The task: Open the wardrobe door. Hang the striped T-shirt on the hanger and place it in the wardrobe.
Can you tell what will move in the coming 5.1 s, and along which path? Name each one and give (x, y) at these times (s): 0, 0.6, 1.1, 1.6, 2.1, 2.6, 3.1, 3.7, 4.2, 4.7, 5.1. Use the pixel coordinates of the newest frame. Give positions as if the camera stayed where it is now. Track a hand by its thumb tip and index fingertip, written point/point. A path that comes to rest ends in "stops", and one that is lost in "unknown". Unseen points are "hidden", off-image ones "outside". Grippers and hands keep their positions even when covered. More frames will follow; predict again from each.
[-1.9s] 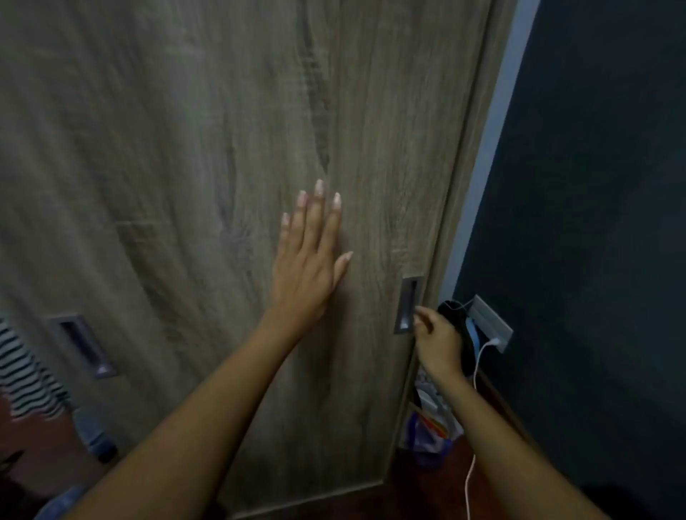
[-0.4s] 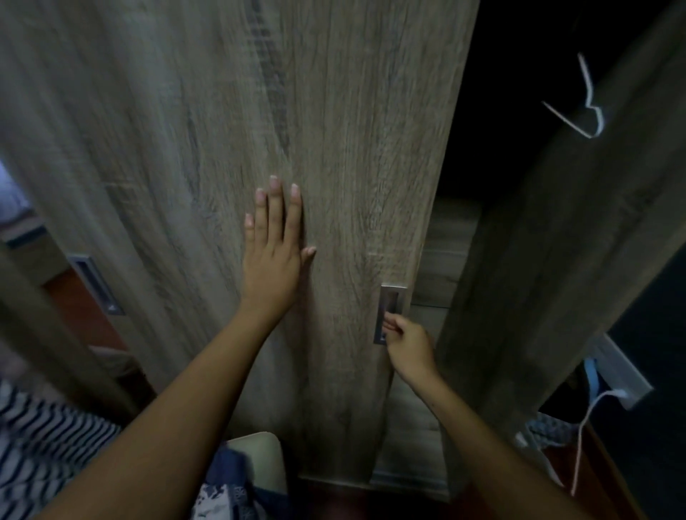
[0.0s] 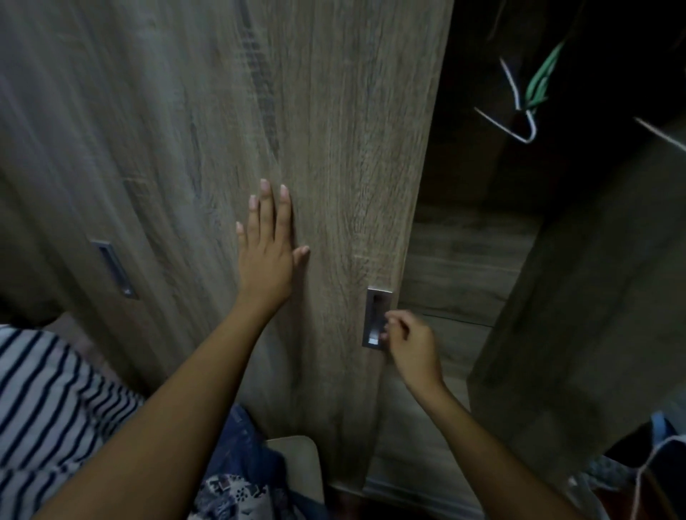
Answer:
wooden sliding wardrobe door: (220, 193) (182, 184) (148, 182) (146, 181) (139, 211) stops
white and navy striped T-shirt: (48, 407) (48, 407) (48, 407) (48, 407) (48, 407) (48, 407) outside outside outside outside outside
left hand: (306, 245)/(276, 190) (303, 224)/(266, 164) (260, 218)/(222, 160) (242, 226)/(209, 171) (77, 322)/(79, 305) outside outside outside outside outside outside
right hand: (395, 319)/(390, 308) (341, 294)/(346, 280) (305, 287)/(313, 286) (302, 294)/(313, 305) (182, 357)/(187, 374) outside outside outside outside outside outside

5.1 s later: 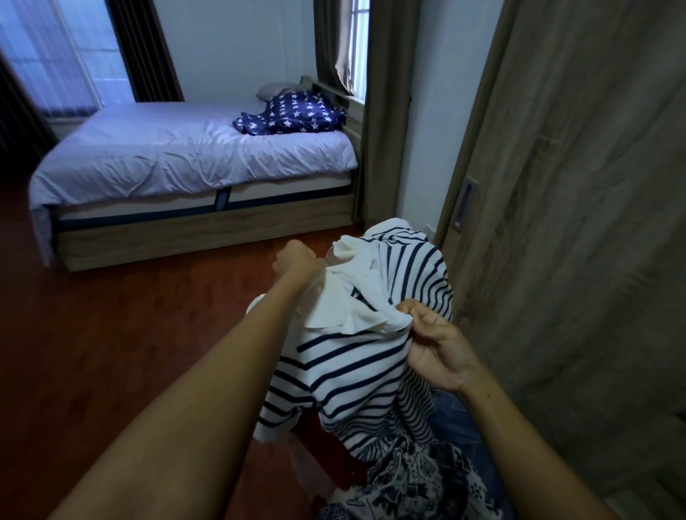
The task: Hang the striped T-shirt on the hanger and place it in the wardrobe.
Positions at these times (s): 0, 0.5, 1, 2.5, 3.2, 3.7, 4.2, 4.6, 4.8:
white and navy striped T-shirt: (354, 365) (361, 370) (371, 377) outside outside outside outside outside outside
left hand: (319, 257)/(312, 258) (324, 191)/(329, 180) (367, 200)/(336, 193) unknown
right hand: (404, 315)/(399, 316) (391, 261)/(408, 241) (469, 216)/(466, 218) unknown

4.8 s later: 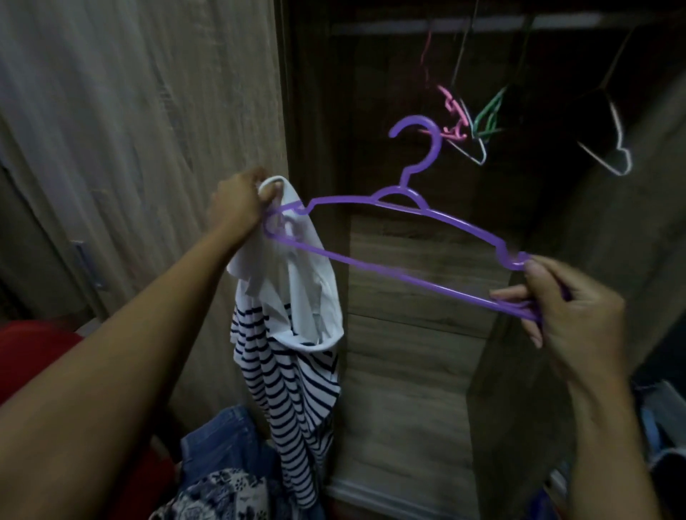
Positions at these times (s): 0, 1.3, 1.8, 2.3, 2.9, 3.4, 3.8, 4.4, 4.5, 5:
white and navy striped T-shirt: (289, 343) (272, 348) (287, 338) (323, 355) (331, 353) (335, 336) (350, 343) (387, 376) (405, 380) (401, 298)
purple plastic hanger: (397, 231) (342, 243) (322, 221) (308, 240) (326, 221) (346, 199) (339, 204) (396, 207) (417, 204) (391, 139)
left hand: (280, 180)/(275, 186) (309, 206)/(301, 202) (286, 188)/(287, 185) (274, 210)/(275, 207) (293, 199)/(288, 201) (255, 168)/(251, 183) (262, 209)/(258, 223) (326, 190)/(328, 191) (337, 190)/(334, 173) (295, 177)/(294, 152)
right hand: (535, 265)/(521, 263) (477, 284)/(441, 274) (389, 303)/(389, 316) (433, 242)/(431, 246) (406, 204)/(405, 202) (419, 191)/(417, 194) (410, 192)/(414, 194) (486, 239)/(496, 257) (508, 237)/(518, 257) (442, 166)/(454, 171)

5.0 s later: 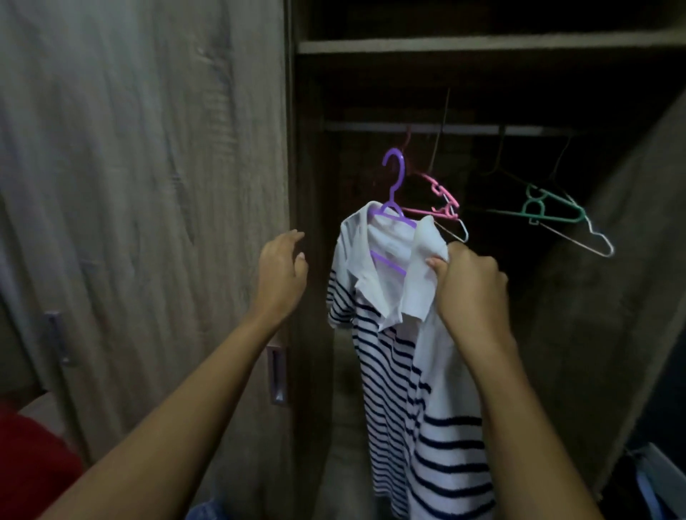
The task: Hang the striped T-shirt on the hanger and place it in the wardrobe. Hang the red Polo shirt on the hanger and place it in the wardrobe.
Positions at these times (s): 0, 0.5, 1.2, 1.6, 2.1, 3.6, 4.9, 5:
white and navy striped T-shirt: (407, 375) (351, 286) (336, 274) (337, 275) (330, 273) hidden (216, 460) (216, 460)
purple plastic hanger: (391, 227) (354, 165) hidden hidden hidden hidden hidden hidden
red polo shirt: (32, 461) hidden hidden hidden hidden outside outside outside
left hand: (298, 254)/(298, 231) (281, 198)/(261, 159) (281, 204)/(265, 167) (281, 205)/(265, 168) (277, 202)/(262, 164) outside outside outside
right hand: (438, 253)/(447, 255) (380, 178)/(380, 174) (354, 165)/(351, 155) (350, 174)/(347, 164) (342, 170)/(351, 168) outside outside outside/(3, 376)

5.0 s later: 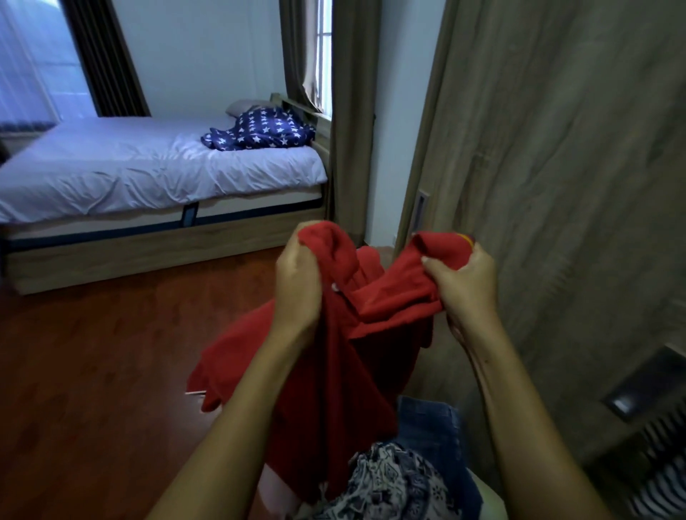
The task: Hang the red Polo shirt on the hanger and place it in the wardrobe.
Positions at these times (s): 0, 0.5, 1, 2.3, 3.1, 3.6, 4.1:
red polo shirt: (354, 354) (471, 392) outside outside outside outside outside
left hand: (310, 237)/(333, 232) (453, 313)/(421, 333) (556, 325)/(565, 339) outside outside outside outside
right hand: (424, 257)/(438, 236) (596, 215)/(607, 187) outside unknown

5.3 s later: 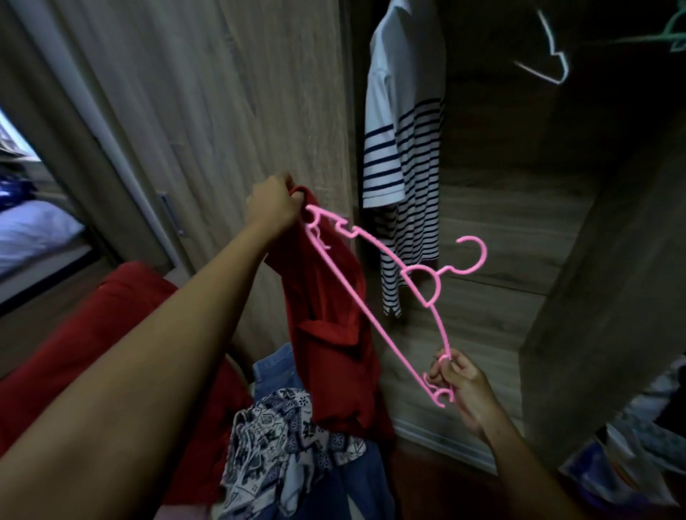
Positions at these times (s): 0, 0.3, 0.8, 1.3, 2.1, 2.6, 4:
red polo shirt: (332, 322) (322, 324) (326, 290) (316, 270) (303, 274) (301, 277) (313, 267)
pink plastic hanger: (399, 298) (382, 275) (366, 222) (362, 190) (329, 154) (271, 179) (285, 153)
left hand: (298, 191)/(291, 191) (298, 198)/(292, 194) (329, 164)/(323, 162) (329, 174)/(315, 159) (280, 139)/(274, 131) (227, 174)/(222, 168) (227, 147)/(224, 159)
right hand: (438, 351)/(434, 357) (436, 328)/(430, 327) (441, 258)/(433, 258) (440, 226)/(432, 227) (381, 237)/(382, 240) (400, 200)/(397, 198) (367, 139)/(371, 144)

